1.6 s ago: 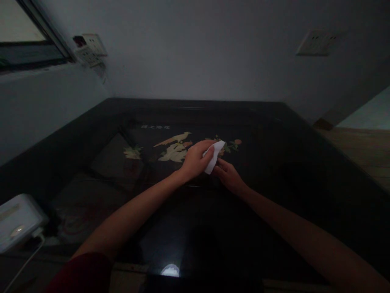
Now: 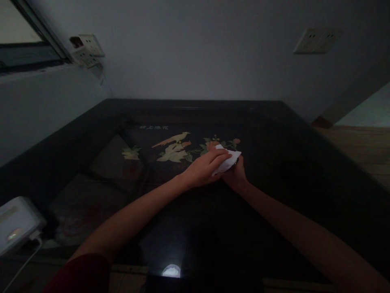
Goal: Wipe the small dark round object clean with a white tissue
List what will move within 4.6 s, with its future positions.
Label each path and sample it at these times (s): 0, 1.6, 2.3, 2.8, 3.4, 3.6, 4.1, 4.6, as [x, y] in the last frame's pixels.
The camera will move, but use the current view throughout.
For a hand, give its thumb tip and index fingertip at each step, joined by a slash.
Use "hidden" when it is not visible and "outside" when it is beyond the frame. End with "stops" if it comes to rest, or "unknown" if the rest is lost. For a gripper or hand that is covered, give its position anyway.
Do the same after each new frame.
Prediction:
white tissue: [227, 160] [226, 162] [225, 173] [224, 160] [221, 173] [226, 178] [228, 172] [226, 160]
small dark round glass object: [228, 167] hidden [224, 159] [224, 159] [224, 159] [224, 160] [225, 164] [227, 167]
left hand: [224, 174]/[231, 157] [221, 173]/[231, 155] [223, 176]/[226, 163] [218, 170]/[228, 153] [218, 177]/[222, 164] [223, 183]/[227, 167] [225, 179]/[235, 164] [220, 168]/[227, 152]

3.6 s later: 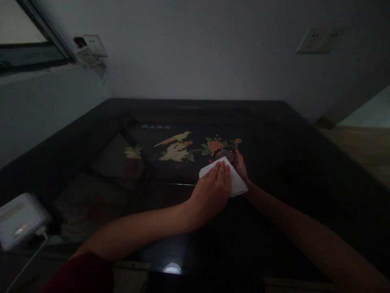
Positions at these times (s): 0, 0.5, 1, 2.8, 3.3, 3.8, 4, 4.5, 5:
white tissue: [227, 177] [230, 171] [227, 159] [225, 160] [230, 177] [229, 163] [224, 163] [232, 174] [226, 161]
left hand: [225, 182]/[229, 167] [227, 178]/[237, 164] [221, 167]/[229, 151] [218, 170]/[221, 153] [226, 183]/[229, 167] [222, 173]/[229, 156] [219, 170]/[222, 155] [226, 181]/[232, 166] [218, 170]/[225, 154]

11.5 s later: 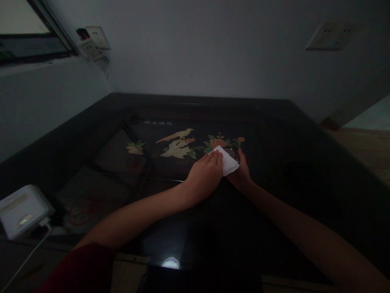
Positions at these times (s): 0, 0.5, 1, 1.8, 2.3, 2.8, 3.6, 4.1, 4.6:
white tissue: [225, 161] [236, 172] [229, 158] [229, 168] [232, 171] [230, 159] [231, 165] [230, 166] [228, 156]
left hand: [218, 168]/[222, 155] [229, 178]/[234, 165] [226, 168]/[233, 150] [220, 175]/[226, 160] [228, 178]/[238, 163] [223, 167]/[230, 150] [227, 175]/[234, 154] [226, 173]/[239, 157] [225, 163]/[230, 147]

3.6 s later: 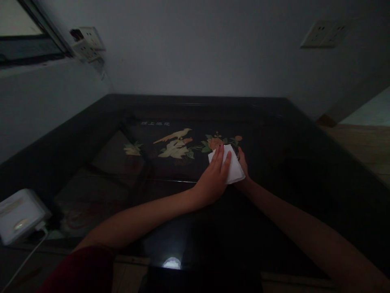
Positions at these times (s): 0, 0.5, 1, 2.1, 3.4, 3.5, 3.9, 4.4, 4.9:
white tissue: [229, 164] [227, 165] [225, 155] [224, 157] [216, 156] [225, 167] [226, 181] stops
small dark round glass object: hidden hidden [228, 164] hidden [243, 137] [241, 139] [233, 147] stops
left hand: [225, 175]/[232, 154] [224, 173]/[236, 157] [223, 163]/[227, 147] [227, 169]/[231, 148] [211, 151]/[216, 148] [220, 160]/[225, 158] [222, 173]/[229, 162] [218, 172]/[229, 169] [219, 172]/[227, 172]

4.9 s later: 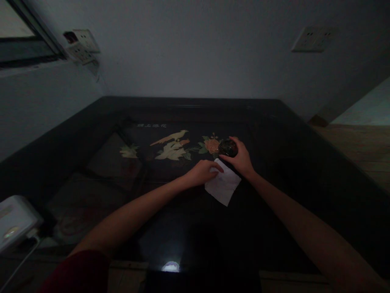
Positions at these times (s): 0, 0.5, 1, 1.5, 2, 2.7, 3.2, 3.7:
white tissue: [222, 182] [223, 175] [225, 174] [226, 173] [223, 174] [228, 174] [229, 173] [230, 172]
left hand: [215, 173]/[223, 172] [216, 173]/[223, 167] [218, 177]/[224, 167] [220, 182]/[224, 165] [225, 184]/[224, 167] [222, 182]/[227, 167] [225, 185]/[229, 168] [226, 185]/[230, 170]
right hand: [221, 155]/[229, 138] [222, 153]/[231, 137] [222, 154]/[231, 138] [227, 146]/[235, 132] [228, 183]/[226, 168] [235, 180]/[231, 167] [237, 174]/[235, 165] [241, 172]/[235, 164]

